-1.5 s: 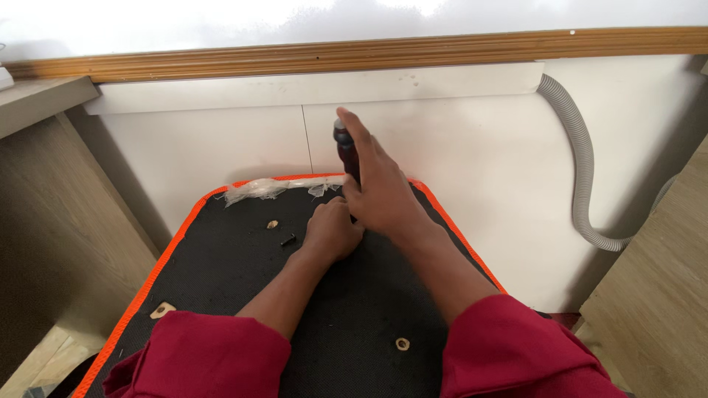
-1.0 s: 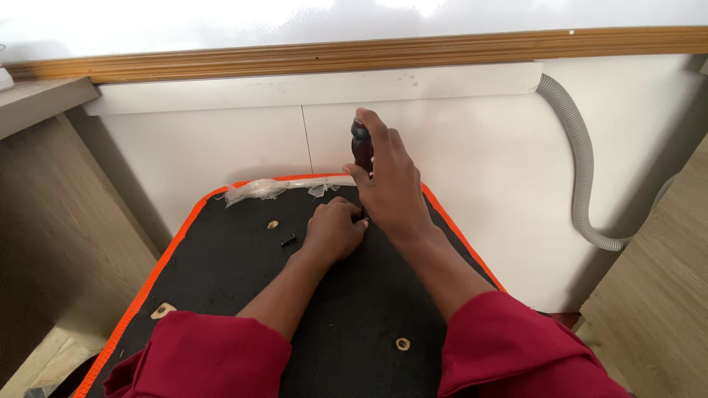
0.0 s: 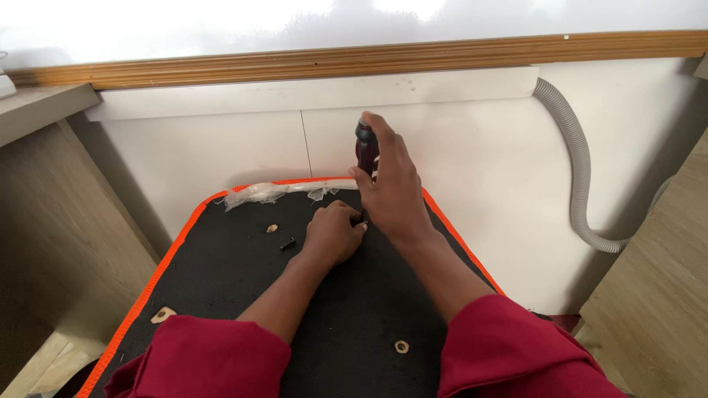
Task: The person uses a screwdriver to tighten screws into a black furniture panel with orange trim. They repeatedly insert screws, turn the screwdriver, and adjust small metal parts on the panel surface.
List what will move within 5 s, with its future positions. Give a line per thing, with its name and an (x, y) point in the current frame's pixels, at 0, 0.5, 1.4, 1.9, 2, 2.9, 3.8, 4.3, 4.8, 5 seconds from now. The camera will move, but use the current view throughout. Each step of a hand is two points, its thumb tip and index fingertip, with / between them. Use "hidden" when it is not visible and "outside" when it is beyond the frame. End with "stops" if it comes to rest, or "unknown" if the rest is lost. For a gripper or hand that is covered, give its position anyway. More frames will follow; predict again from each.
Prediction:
screwdriver with black and red handle: (366, 166) (367, 169) (361, 171) (393, 174) (400, 193) (357, 281) (370, 277) (378, 272) stops
round black plastic foot: hidden hidden hidden hidden hidden (305, 220) (358, 208) (360, 209) stops
left hand: (364, 227)/(358, 219) (362, 229)/(356, 222) (361, 229)/(356, 222) (351, 227)/(357, 225) (351, 226)/(357, 227) (280, 180)/(306, 178) (318, 218)/(314, 207) (341, 219)/(334, 227) (359, 248)/(349, 228) (345, 259)/(343, 238)
right hand: (353, 169)/(364, 114) (358, 170)/(368, 111) (352, 177)/(364, 121) (401, 147)/(439, 107) (403, 162)/(434, 129) (315, 240)/(316, 205) (350, 212)/(352, 205) (353, 214)/(357, 210) stops

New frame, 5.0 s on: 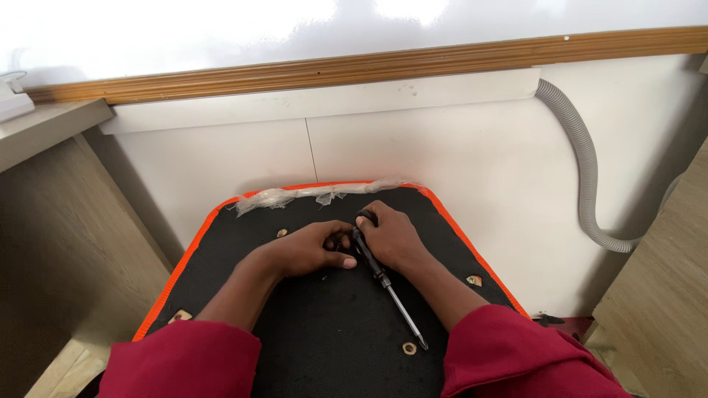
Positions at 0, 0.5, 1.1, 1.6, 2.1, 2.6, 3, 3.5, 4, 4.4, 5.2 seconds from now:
screwdriver with black and red handle: (383, 280) (385, 280) (385, 280) (370, 286) (365, 289) (374, 291) stops
round black plastic foot: (367, 217) (365, 220) (365, 220) (333, 230) (320, 219) (332, 215) (333, 217) (287, 203) (305, 213) (319, 205) (315, 201)
left hand: (351, 263)/(349, 242) (337, 242)/(336, 235) (338, 230)/(317, 247) (283, 186)/(296, 213) (295, 192)/(303, 209) (309, 199)/(317, 212) (334, 204)/(334, 212) (278, 197)/(288, 208) (295, 209)/(314, 206) (307, 197)/(329, 199) (318, 198)/(320, 202)
right hand: (361, 217)/(365, 215) (357, 221)/(362, 220) (356, 223)/(361, 222) (328, 233)/(325, 226) (320, 223)/(320, 210) (331, 215)/(328, 216) (336, 210)/(334, 205) (308, 258)/(314, 236) (309, 242)/(305, 215) (322, 227)/(332, 213) (339, 229)/(343, 220)

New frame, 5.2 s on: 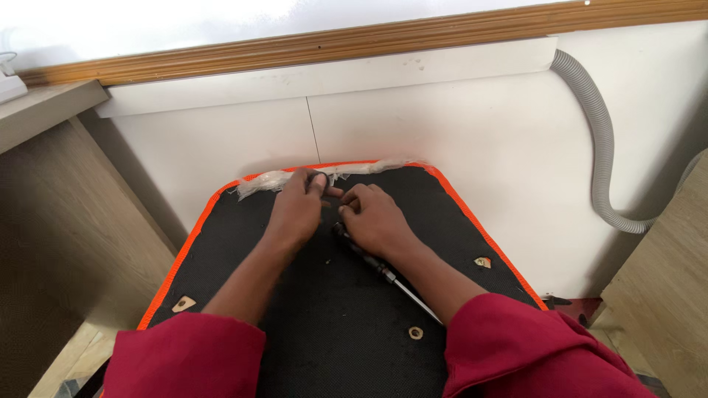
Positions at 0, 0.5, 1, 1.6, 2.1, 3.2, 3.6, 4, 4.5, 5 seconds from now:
screwdriver with black and red handle: (385, 272) (385, 272) (385, 272) (388, 265) hidden (372, 267) (346, 276) (348, 276) stops
round black plastic foot: (317, 181) (320, 193) (315, 193) (314, 197) (283, 217) (263, 201) (270, 207) (259, 194) (284, 208) (285, 199)
left hand: (321, 179)/(323, 183) (324, 191)/(322, 188) (322, 187)/(324, 190) (311, 188)/(319, 196) (286, 206)/(284, 222) (279, 198)/(274, 198) (272, 203)/(272, 195) (272, 190)/(272, 193) (248, 207)/(259, 194) (288, 210)/(286, 181)
right hand: (343, 211)/(347, 201) (337, 212)/(335, 208) (334, 241)/(340, 208) (333, 239)/(332, 206) (337, 241)/(338, 211) (336, 205)/(346, 182) (320, 220)/(327, 211) (324, 219)/(332, 213) stops

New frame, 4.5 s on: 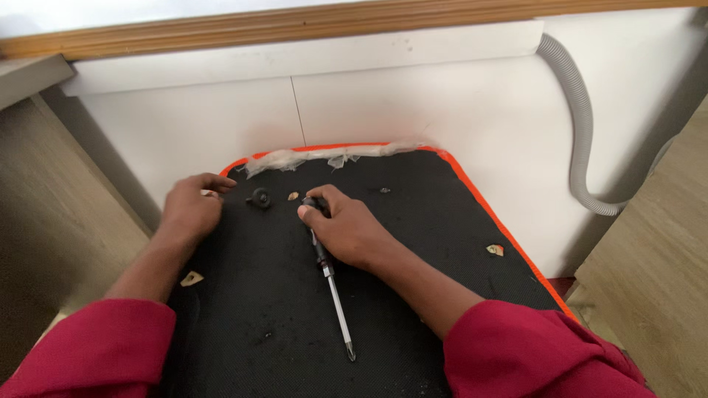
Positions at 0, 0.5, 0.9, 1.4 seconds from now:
round black plastic foot: (261, 198) (263, 189) (264, 182) (274, 187)
left hand: (222, 198)/(234, 183) (265, 200)/(263, 169) (276, 190)/(265, 180) (286, 191)/(282, 171)

